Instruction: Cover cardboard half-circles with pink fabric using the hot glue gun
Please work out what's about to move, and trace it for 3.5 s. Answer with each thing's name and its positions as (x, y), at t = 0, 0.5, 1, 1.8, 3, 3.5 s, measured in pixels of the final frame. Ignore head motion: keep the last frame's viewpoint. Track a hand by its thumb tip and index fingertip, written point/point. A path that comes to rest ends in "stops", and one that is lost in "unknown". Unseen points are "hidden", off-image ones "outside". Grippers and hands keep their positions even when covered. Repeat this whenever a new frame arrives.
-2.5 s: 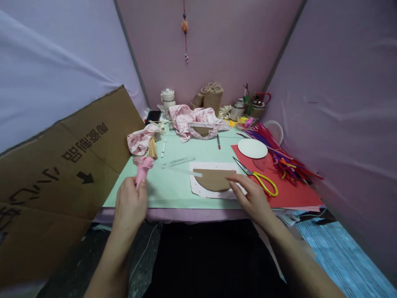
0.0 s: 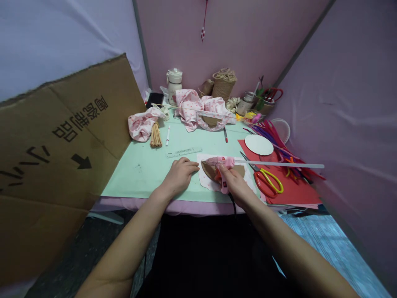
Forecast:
pink hot glue gun: (222, 166) (221, 166) (222, 167) (224, 168) (230, 176) (228, 174)
right hand: (218, 162)/(217, 178) (219, 161)/(217, 177) (219, 162)/(218, 179) (221, 164)/(219, 181) (227, 176)/(225, 193) (224, 173)/(224, 190)

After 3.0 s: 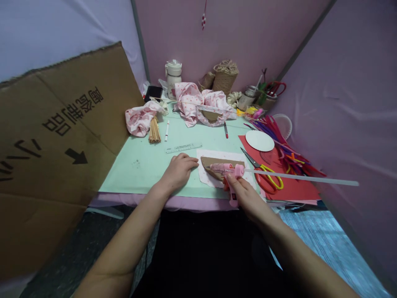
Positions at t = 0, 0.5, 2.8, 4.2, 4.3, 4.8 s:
pink hot glue gun: (231, 172) (229, 170) (208, 163) (140, 162) stops
brown cardboard half-circle: (220, 164) (220, 164) hidden (230, 174) stops
pink patterned fabric piece: (210, 180) (210, 180) (210, 180) (216, 189) (217, 189) (219, 184)
left hand: (189, 167)/(200, 166) (189, 167)/(200, 167) (208, 187)/(206, 183) (202, 179)/(204, 172) (203, 179)/(204, 174) (206, 177)/(204, 176)

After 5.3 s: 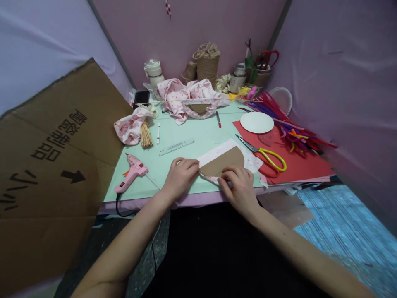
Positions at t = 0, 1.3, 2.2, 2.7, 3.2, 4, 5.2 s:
pink patterned fabric piece: (213, 180) (212, 175) (213, 174) (215, 176) (220, 178) (222, 178) (220, 173)
left hand: (198, 170)/(200, 171) (203, 167)/(204, 167) (198, 166)/(200, 159) (212, 186)/(213, 174) (212, 189)/(210, 171) (221, 193)/(215, 173) (228, 198)/(219, 173)
right hand: (222, 177)/(222, 179) (218, 174)/(221, 178) (224, 169)/(223, 172) (223, 169)/(223, 172) (229, 167)/(226, 168) (228, 189)/(233, 185) (225, 168)/(226, 170)

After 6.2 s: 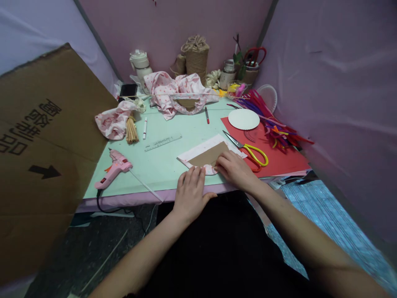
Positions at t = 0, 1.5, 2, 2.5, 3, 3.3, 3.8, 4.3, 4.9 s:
pink hot glue gun: (118, 166) (118, 166) (116, 165) (118, 166) (109, 158) (187, 139) (236, 151) (225, 160) (221, 160)
brown cardboard half-circle: (210, 156) (204, 155) (199, 152) (206, 154) (207, 153) (199, 156) stops
pink patterned fabric piece: (209, 170) (199, 167) (193, 165) (200, 143) (202, 143) (216, 149) (194, 167) (198, 170) (198, 171)
left hand: (214, 191)/(204, 169) (155, 185)/(141, 178) (112, 179)/(101, 172) (112, 179)/(101, 176) (107, 173)/(108, 175) (175, 158)/(178, 159) (190, 163)/(193, 155) (190, 166)/(193, 167) (187, 166)/(189, 168)
right hand: (215, 166)/(217, 168) (207, 162)/(209, 164) (200, 159)/(196, 153) (183, 169)/(179, 159) (185, 165)/(178, 155) (191, 163)/(190, 148) (228, 156)/(224, 156) (219, 168)/(219, 177) (215, 168)/(216, 177)

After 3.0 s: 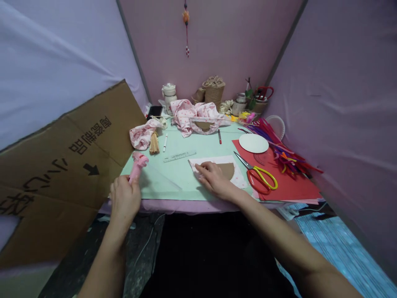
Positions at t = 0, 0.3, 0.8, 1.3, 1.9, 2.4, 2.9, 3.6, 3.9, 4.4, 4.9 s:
pink hot glue gun: (138, 163) (205, 155) (247, 170) (237, 178) (233, 177) (231, 179) (231, 180) (236, 180) (236, 179) (238, 181) (245, 181)
pink patterned fabric piece: (217, 160) (230, 166) (209, 180) (211, 184) (212, 185) (213, 186) (213, 187) (215, 187) stops
left hand: (136, 176)/(134, 178) (194, 170)/(196, 171) (205, 177)/(208, 170) (203, 179)/(206, 181) (201, 179)/(203, 181) (198, 179)/(200, 181) stops
right hand: (200, 177)/(194, 168) (208, 175)/(207, 163) (241, 173)/(237, 174) (231, 184)/(231, 193) (227, 184)/(227, 192) (227, 188)/(229, 197) (227, 190)/(232, 198) (231, 189)/(238, 196) (231, 188)/(239, 195) (233, 188)/(242, 198) (241, 190)/(250, 202)

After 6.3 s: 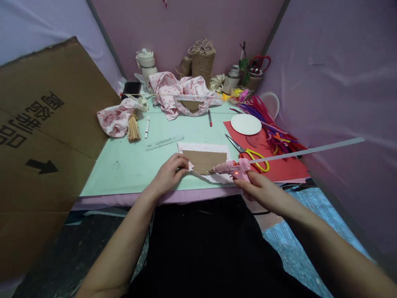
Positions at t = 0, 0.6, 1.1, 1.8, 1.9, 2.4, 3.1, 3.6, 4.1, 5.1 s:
pink hot glue gun: (239, 169) (244, 166) (250, 149) (126, 158) (121, 162) (117, 163) stops
pink patterned fabric piece: (206, 178) (206, 178) (203, 179) (188, 179) (188, 179) (199, 179) (205, 171) stops
left hand: (186, 168)/(188, 170) (186, 169)/(187, 170) (186, 167)/(187, 162) (131, 178)/(130, 186) (120, 179)/(119, 185) (159, 176)/(159, 166) (191, 169)/(191, 170) (193, 165)/(193, 167) (195, 164)/(194, 164) (198, 179)/(201, 169)
right hand: (233, 179)/(244, 189) (239, 176)/(244, 181) (243, 158)/(239, 159) (198, 188)/(197, 179) (209, 184)/(211, 176) (218, 182)/(219, 174) (216, 170)/(215, 172) (213, 166)/(214, 167) (211, 164)/(214, 166) (209, 180)/(205, 171)

